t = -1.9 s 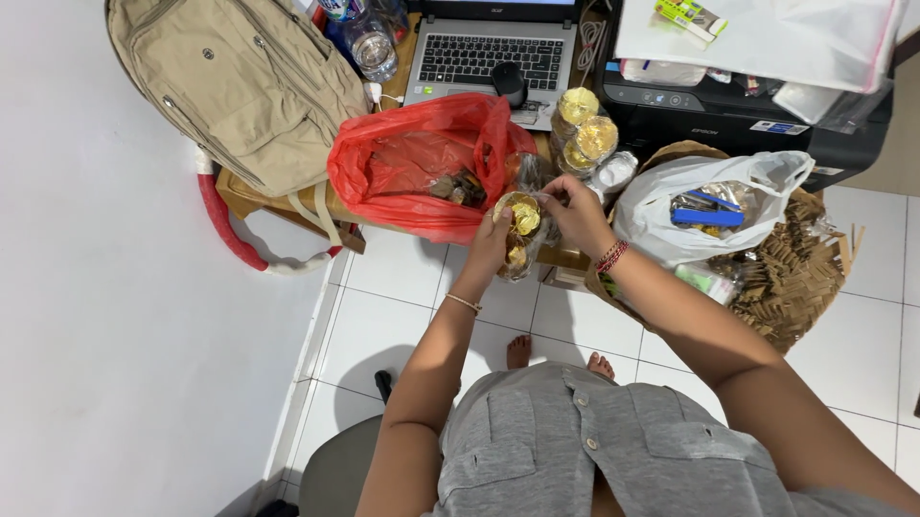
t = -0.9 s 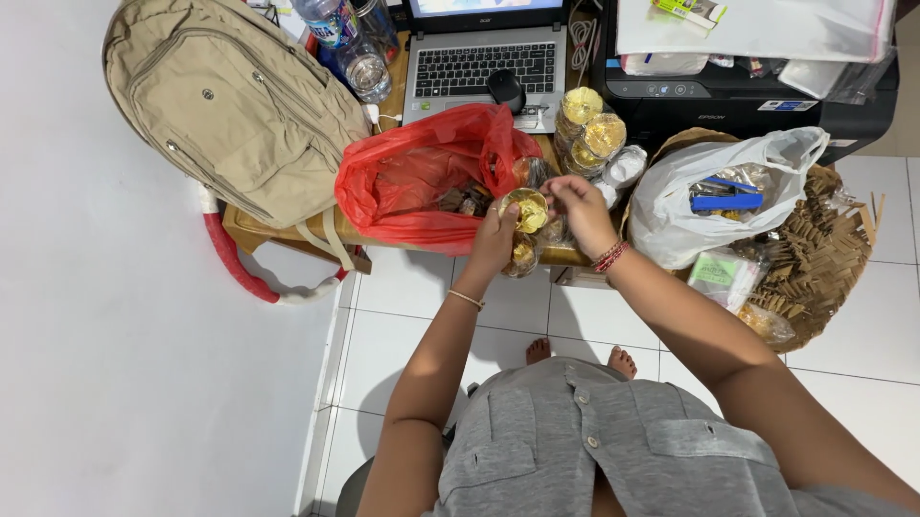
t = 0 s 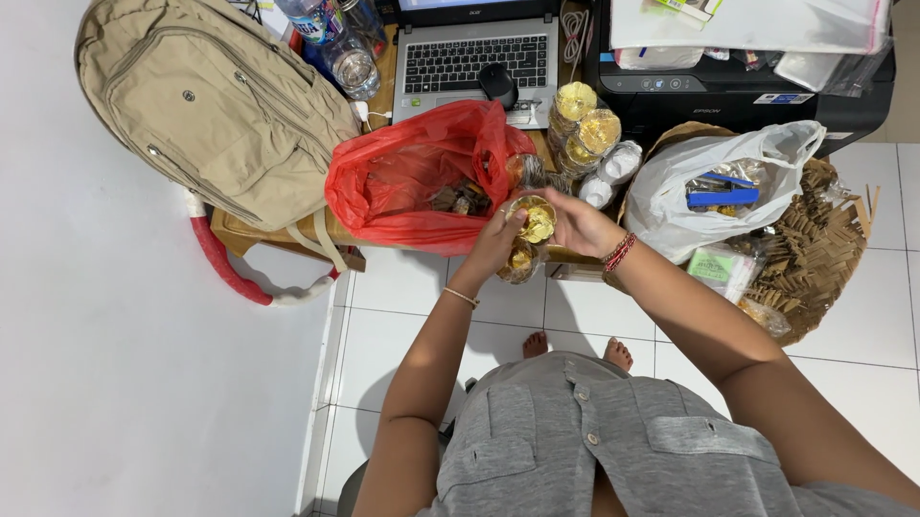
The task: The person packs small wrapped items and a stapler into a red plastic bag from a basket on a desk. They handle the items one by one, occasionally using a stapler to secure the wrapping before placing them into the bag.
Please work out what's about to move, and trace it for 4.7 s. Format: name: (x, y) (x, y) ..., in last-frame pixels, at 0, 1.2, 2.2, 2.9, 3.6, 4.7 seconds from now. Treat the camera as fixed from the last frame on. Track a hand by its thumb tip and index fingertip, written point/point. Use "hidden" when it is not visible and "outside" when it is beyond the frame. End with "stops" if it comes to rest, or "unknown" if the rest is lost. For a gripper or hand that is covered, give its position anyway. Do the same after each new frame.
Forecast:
clear pack of stacked gold foil cups: (528, 237) (530, 240) (526, 229) (524, 228) (526, 227) (527, 212)
left hand: (527, 206)/(527, 197) (532, 212)/(528, 204) (513, 249)/(500, 229) (507, 263)/(504, 227) (517, 267)/(506, 223) (510, 258)/(510, 222)
right hand: (543, 185)/(519, 189) (561, 215)/(555, 203) (534, 207)/(538, 192) (532, 207)/(542, 187) (532, 205)/(538, 189) (525, 183)/(537, 176)

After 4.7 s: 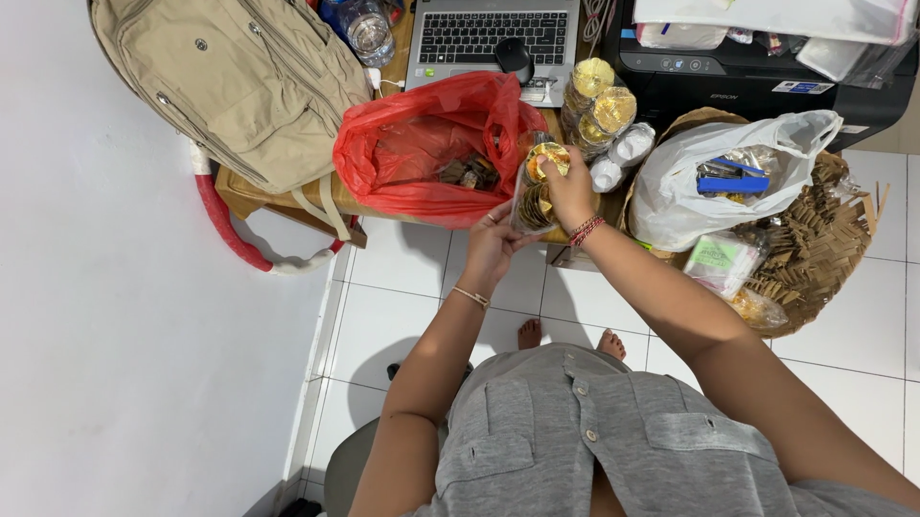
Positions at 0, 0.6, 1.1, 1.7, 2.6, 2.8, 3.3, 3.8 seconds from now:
clear pack of stacked gold foil cups: (539, 188) (545, 195) (525, 199) (426, 169) (435, 153) (433, 153) (424, 153) (424, 153)
single gold foil cup: hidden hidden hidden hidden hidden (453, 127) (490, 125) (604, 145)
left hand: (519, 233)/(521, 198) (542, 218)/(516, 202) (514, 217)/(500, 202) (413, 183)/(403, 190) (418, 165)/(407, 172) (417, 169)/(405, 174) (476, 109)/(466, 111) (613, 145)/(603, 133)
right hand: (539, 158)/(552, 152) (542, 169)/(563, 159) (528, 173)/(550, 167) (439, 148)/(450, 140) (458, 130)/(463, 124) (458, 125)/(465, 119) (499, 128)/(505, 124) (683, 133)/(676, 129)

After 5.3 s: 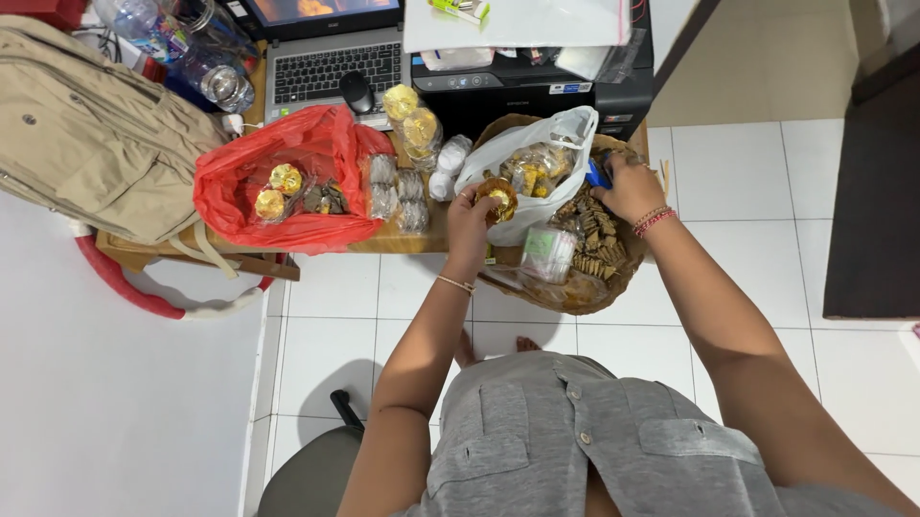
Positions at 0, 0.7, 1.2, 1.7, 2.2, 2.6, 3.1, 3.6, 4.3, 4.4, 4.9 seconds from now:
clear pack of stacked gold foil cups: (279, 192) (279, 192) (279, 192) (279, 192) (279, 192) (279, 192) (279, 192) (286, 187) (283, 198) (282, 197) (332, 155)
single gold foil cup: (496, 200) (475, 220) (488, 220) (481, 219) (469, 224) (451, 234) (308, 266) (260, 266) (275, 233) (274, 234) (311, 204)
small clear wrapped packet: hidden hidden (546, 174) (490, 199) (470, 206) (450, 215) (306, 262) (256, 259) (271, 230) (271, 229) (307, 198)
left hand: (497, 198)/(496, 187) (478, 220)/(474, 205) (491, 213)/(495, 195) (490, 200)/(488, 205) (479, 205)/(474, 198) (447, 215)/(452, 212) (301, 257)/(301, 254) (250, 255)/(254, 252) (267, 223)/(269, 222) (267, 222)/(269, 222) (306, 192)/(310, 190)
right hand: (592, 194)/(608, 170) (520, 162)/(523, 154) (536, 160)/(535, 145) (506, 201)/(504, 185) (483, 205)/(482, 194) (461, 219)/(458, 208) (337, 204)/(340, 199) (267, 181)/(288, 155) (264, 206)/(288, 169) (261, 206)/(288, 171) (321, 169)/(339, 131)

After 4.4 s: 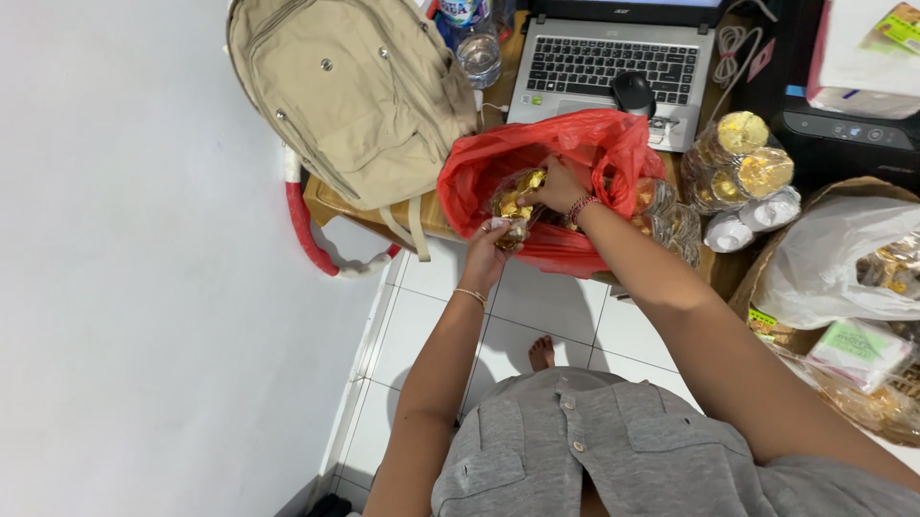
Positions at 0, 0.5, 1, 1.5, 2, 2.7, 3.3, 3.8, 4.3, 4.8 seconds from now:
clear pack of stacked gold foil cups: (520, 194) (629, 171) outside outside outside outside outside outside outside outside
single gold foil cup: (509, 234) (601, 225) (836, 215) (898, 183) outside outside outside outside outside outside
small clear wrapped packet: (507, 228) (598, 218) (835, 206) (893, 175) outside outside outside outside outside outside
left hand: (507, 221)/(506, 220) (603, 211)/(602, 209) (839, 207)/(844, 205) (900, 174)/(896, 164) outside/(912, 122) outside outside outside outside outside
right hand: (511, 203)/(538, 169) (621, 187)/(650, 147) outside outside outside outside outside outside outside outside

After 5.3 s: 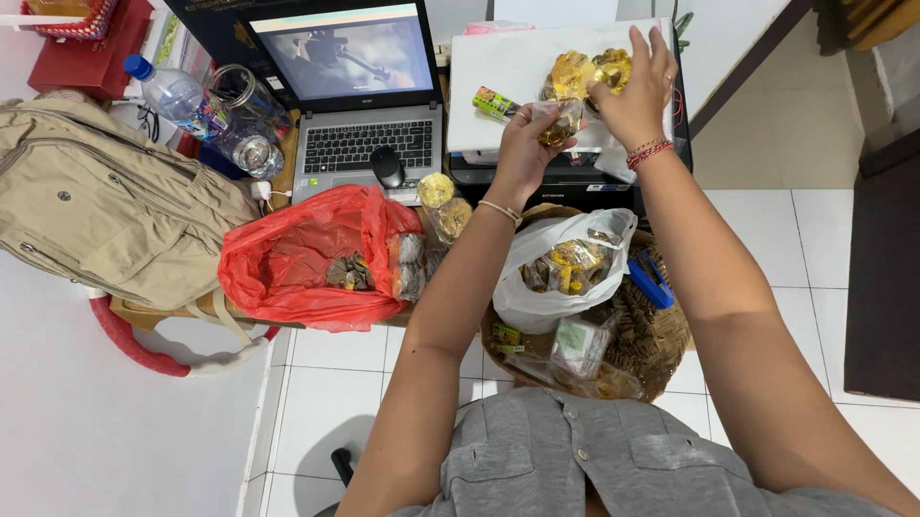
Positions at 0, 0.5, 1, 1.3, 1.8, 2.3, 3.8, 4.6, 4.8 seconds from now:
clear pack of stacked gold foil cups: (589, 75) (589, 81) (585, 84) (582, 88) (580, 100) (580, 100) hidden hidden hidden
single gold foil cup: (558, 124) (558, 129) (553, 131) (539, 148) (539, 157) (558, 209) (444, 296) (406, 286) (407, 286)
small clear wrapped packet: (555, 115) (555, 121) (550, 123) (536, 141) (536, 151) (557, 202) (450, 301) hidden hidden
blue stapler: (650, 280) (650, 280) (650, 280) (650, 280) (650, 280) (650, 280) (504, 293) (438, 294) (439, 295)
left hand: (555, 109)/(555, 110) (555, 112)/(553, 111) (551, 117)/(553, 114) (537, 136)/(537, 131) (536, 146)/(536, 141) (560, 196)/(559, 195) (446, 292)/(453, 271) (407, 289)/(405, 267) (409, 290)/(409, 267)
right hand: (591, 82)/(629, 30) (583, 81)/(642, 24) (582, 78)/(632, 42) (587, 77)/(626, 39) (626, 70)/(641, 46) (660, 192)/(670, 181) (466, 308)/(508, 253) (417, 310)/(428, 279) (419, 310)/(433, 287)

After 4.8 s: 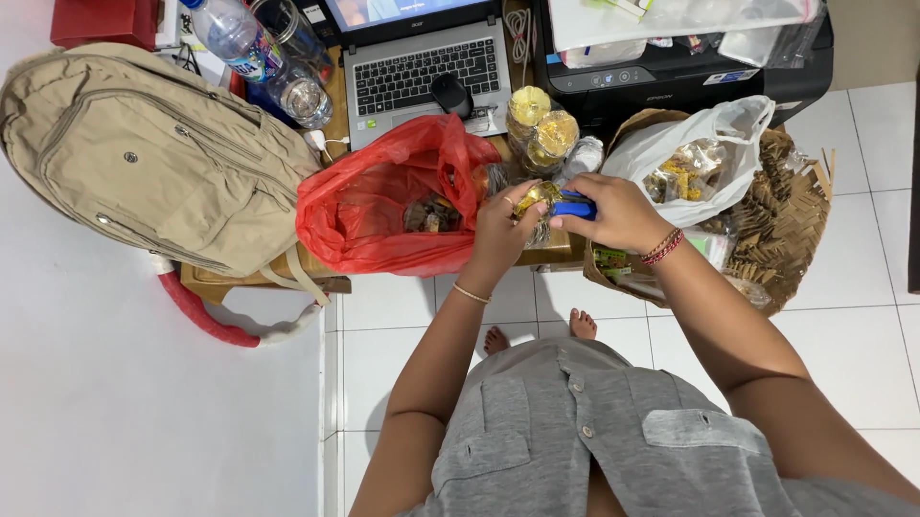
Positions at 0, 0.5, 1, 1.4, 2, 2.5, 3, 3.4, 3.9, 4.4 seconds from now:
single gold foil cup: (538, 200) (542, 197) (543, 193) (533, 196) (523, 199) (453, 213) (428, 215) (437, 198) (516, 145) (584, 21)
small clear wrapped packet: hidden hidden hidden (535, 200) (523, 200) (452, 213) (427, 215) hidden hidden hidden
blue stapler: (574, 205) (577, 205) (585, 199) (614, 201) (608, 201) (576, 211) (538, 215) (527, 219) (588, 216) (650, 124)
left hand: (542, 202)/(538, 179) (549, 202)/(548, 178) (549, 195)/(545, 172) (535, 197)/(523, 182) (526, 197)/(511, 181) (451, 209)/(440, 203) (428, 213)/(415, 210) (437, 197)/(425, 191) (522, 142)/(510, 132) (577, 15)/(562, 22)
right hand: (556, 223)/(565, 198) (558, 219)/(573, 204) (563, 213)/(560, 184) (627, 169)/(601, 197) (625, 164)/(589, 192) (566, 184)/(558, 175) (522, 189)/(519, 185) (514, 193)/(513, 190) (603, 182)/(586, 179) (660, 85)/(644, 97)

